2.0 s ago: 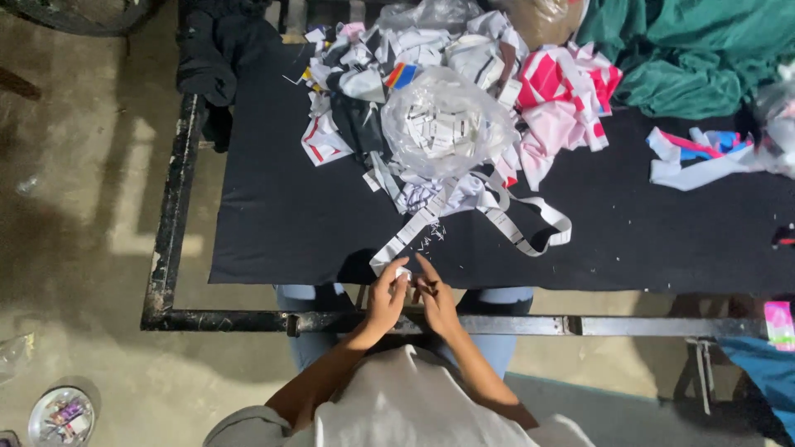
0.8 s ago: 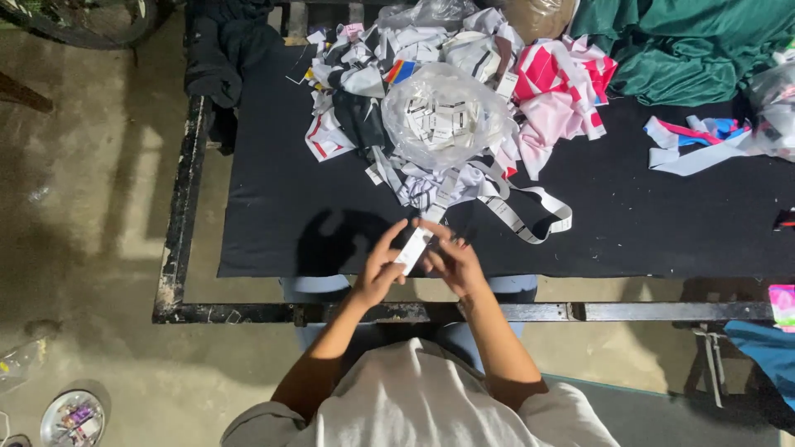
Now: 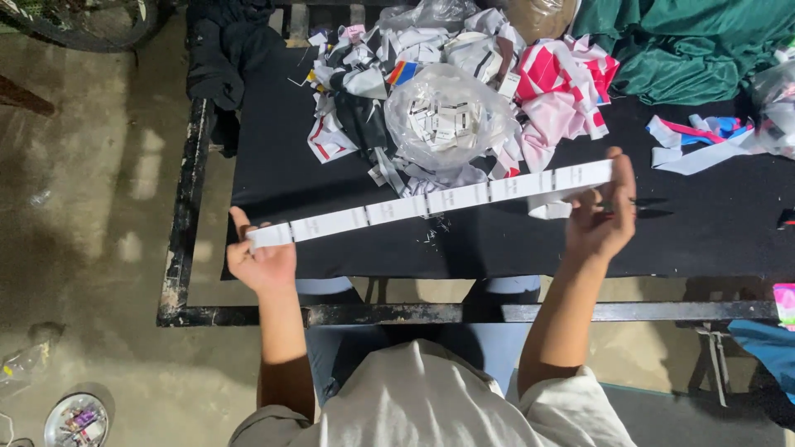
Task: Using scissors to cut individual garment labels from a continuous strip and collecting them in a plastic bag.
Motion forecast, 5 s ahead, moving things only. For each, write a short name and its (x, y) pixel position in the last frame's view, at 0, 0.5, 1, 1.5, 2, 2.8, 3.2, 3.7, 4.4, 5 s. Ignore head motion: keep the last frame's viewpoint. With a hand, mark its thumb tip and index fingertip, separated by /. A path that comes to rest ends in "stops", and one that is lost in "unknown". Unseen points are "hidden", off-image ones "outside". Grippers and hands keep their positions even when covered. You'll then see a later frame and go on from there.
white printed label strip: (457, 197) (478, 203) (453, 220) (449, 212) (448, 218) (473, 227) (458, 221) (456, 209) (442, 213) (459, 209)
small black and red scissors: (617, 205) (650, 209) (649, 205) (650, 198) (517, 217) (457, 253) (451, 255) (456, 255) (472, 249) (520, 238)
left hand: (247, 247)/(233, 204) (215, 224)/(205, 208) (244, 211)/(248, 233) (247, 207)/(250, 202) (322, 194)/(320, 191) (433, 223)/(440, 213) (430, 208)/(443, 197) (435, 222)/(433, 221) (422, 214)/(423, 214) (405, 214)/(403, 196)
right hand: (622, 190)/(622, 158) (621, 205)/(623, 174) (613, 208)/(614, 209) (614, 190)/(622, 217) (502, 214)/(497, 205) (436, 248)/(441, 211) (430, 249)/(435, 213) (433, 251)/(445, 212) (444, 255)/(446, 217) (506, 229)/(513, 202)

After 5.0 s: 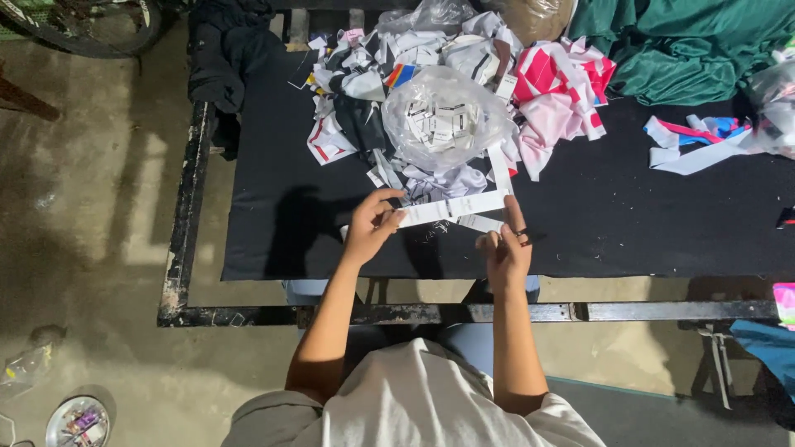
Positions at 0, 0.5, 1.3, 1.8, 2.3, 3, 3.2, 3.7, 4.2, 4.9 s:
white printed label strip: (457, 207) (463, 213) (451, 208) (455, 220) (447, 226) (452, 199) (468, 219) (452, 222) (446, 226) (468, 218)
small black and red scissors: (518, 236) (448, 251) (539, 235) (450, 252) (432, 256) (497, 227) (446, 252) (483, 243) (471, 250) (513, 240)
left hand: (403, 213)/(401, 195) (414, 215)/(416, 195) (343, 187)/(346, 181) (416, 213)/(422, 216) (413, 217)/(412, 204) (395, 208)/(403, 197) (407, 213)/(416, 197) (407, 228)/(410, 211) (411, 233)/(414, 212) (383, 223)/(381, 214)
right hand: (504, 227)/(511, 200) (425, 257)/(425, 217) (531, 228)/(543, 199) (423, 243)/(416, 242) (408, 259)/(404, 241) (476, 218)/(477, 200) (432, 253)/(418, 227) (473, 233)/(467, 206) (456, 241)/(444, 230) (494, 235)/(490, 212)

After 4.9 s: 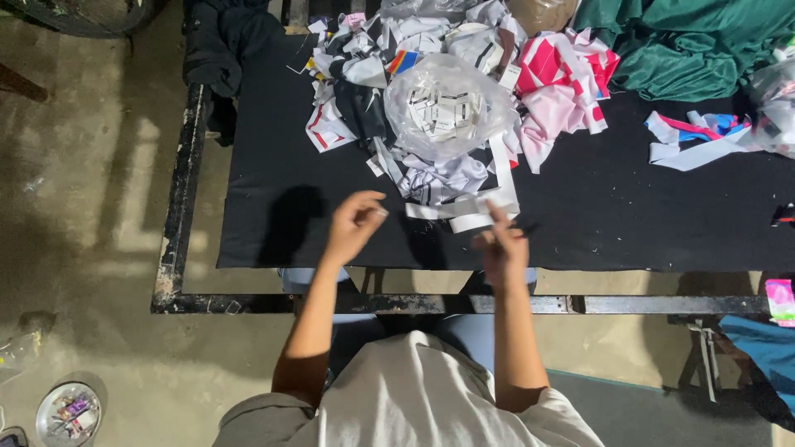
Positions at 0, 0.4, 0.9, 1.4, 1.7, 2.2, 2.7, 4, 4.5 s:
white printed label strip: (470, 209) (468, 211) (455, 195) (462, 187) (476, 193) (475, 193) (473, 198) (465, 195) (464, 196)
small black and red scissors: (514, 231) (464, 239) (534, 202) (467, 209) (439, 224) (452, 220) (445, 218) (432, 214) (428, 214)
left hand: (384, 211)/(382, 202) (430, 240)/(424, 225) (385, 219)/(385, 221) (408, 207)/(409, 205) (414, 199)/(417, 194) (421, 208)/(424, 198) (418, 213)/(419, 200) (408, 206)/(407, 189) (411, 210)/(408, 187)
right hand: (496, 226)/(491, 203) (442, 236)/(438, 216) (502, 191)/(514, 169) (452, 207)/(458, 183) (422, 224)/(428, 189) (437, 222)/(435, 197) (433, 221)/(427, 202) (437, 220)/(441, 210) (441, 210)/(431, 224)

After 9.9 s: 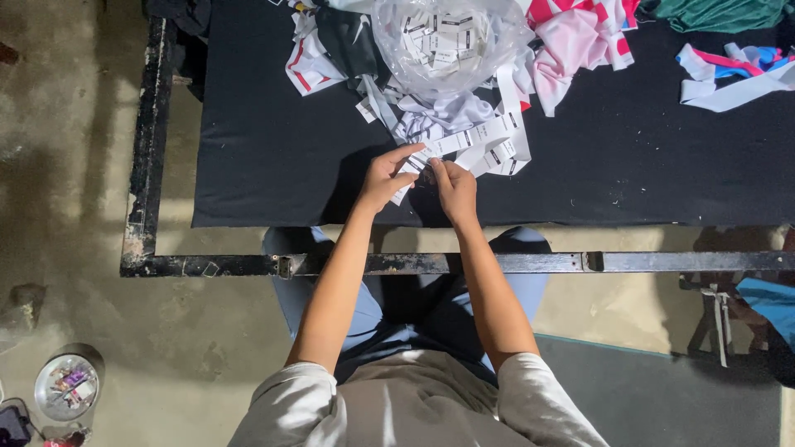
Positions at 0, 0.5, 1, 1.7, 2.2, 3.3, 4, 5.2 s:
white printed label strip: (470, 138) (469, 139) (469, 138) (474, 140) (474, 139) (453, 156) (454, 154) (477, 148)
small black and red scissors: (427, 168) (427, 167) (428, 167) (450, 157) (453, 158) (478, 99) (497, 89) (435, 174)
cut white garment labels: hidden hidden hidden (419, 157) (421, 159) (465, 86) (445, 40) (445, 40)
left hand: (419, 175)/(426, 144) (421, 177)/(428, 145) (420, 176)/(423, 142) (424, 170)/(420, 139) (425, 170)/(424, 143) (422, 169)/(423, 163) (409, 153)/(410, 135) (421, 177)/(429, 174)
right hand: (435, 160)/(432, 182) (434, 162)/(432, 183) (434, 162)/(431, 181) (429, 161)/(436, 173) (432, 160)/(437, 169) (463, 97)/(467, 110) (479, 87)/(484, 98) (430, 173)/(433, 178)

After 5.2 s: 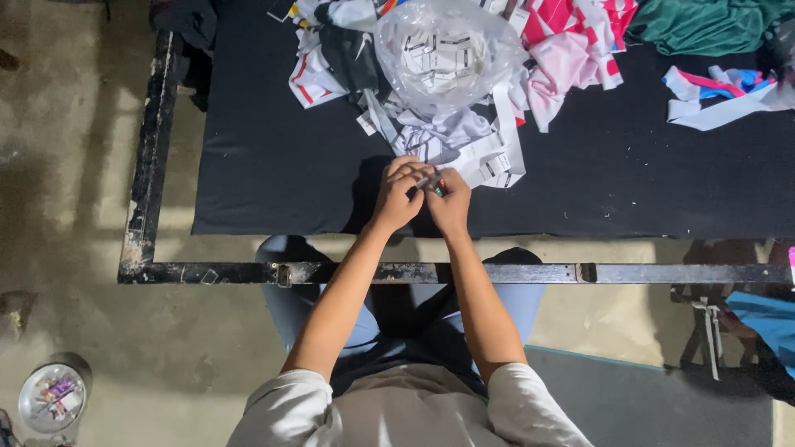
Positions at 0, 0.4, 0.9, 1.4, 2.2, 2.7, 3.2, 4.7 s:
small black and red scissors: (434, 184) (451, 179) (453, 168) (452, 174) (428, 174) stops
left hand: (420, 186)/(427, 184) (420, 173)/(418, 172) (424, 169)/(422, 167) (423, 174)/(418, 169) (412, 164)/(408, 162) stops
right hand: (428, 182)/(431, 187) (434, 170)/(441, 160) (427, 171)/(433, 173) (427, 173)/(433, 172) (436, 171)/(423, 174) (427, 171)/(423, 194) (426, 172)/(423, 196) (431, 170)/(419, 183)

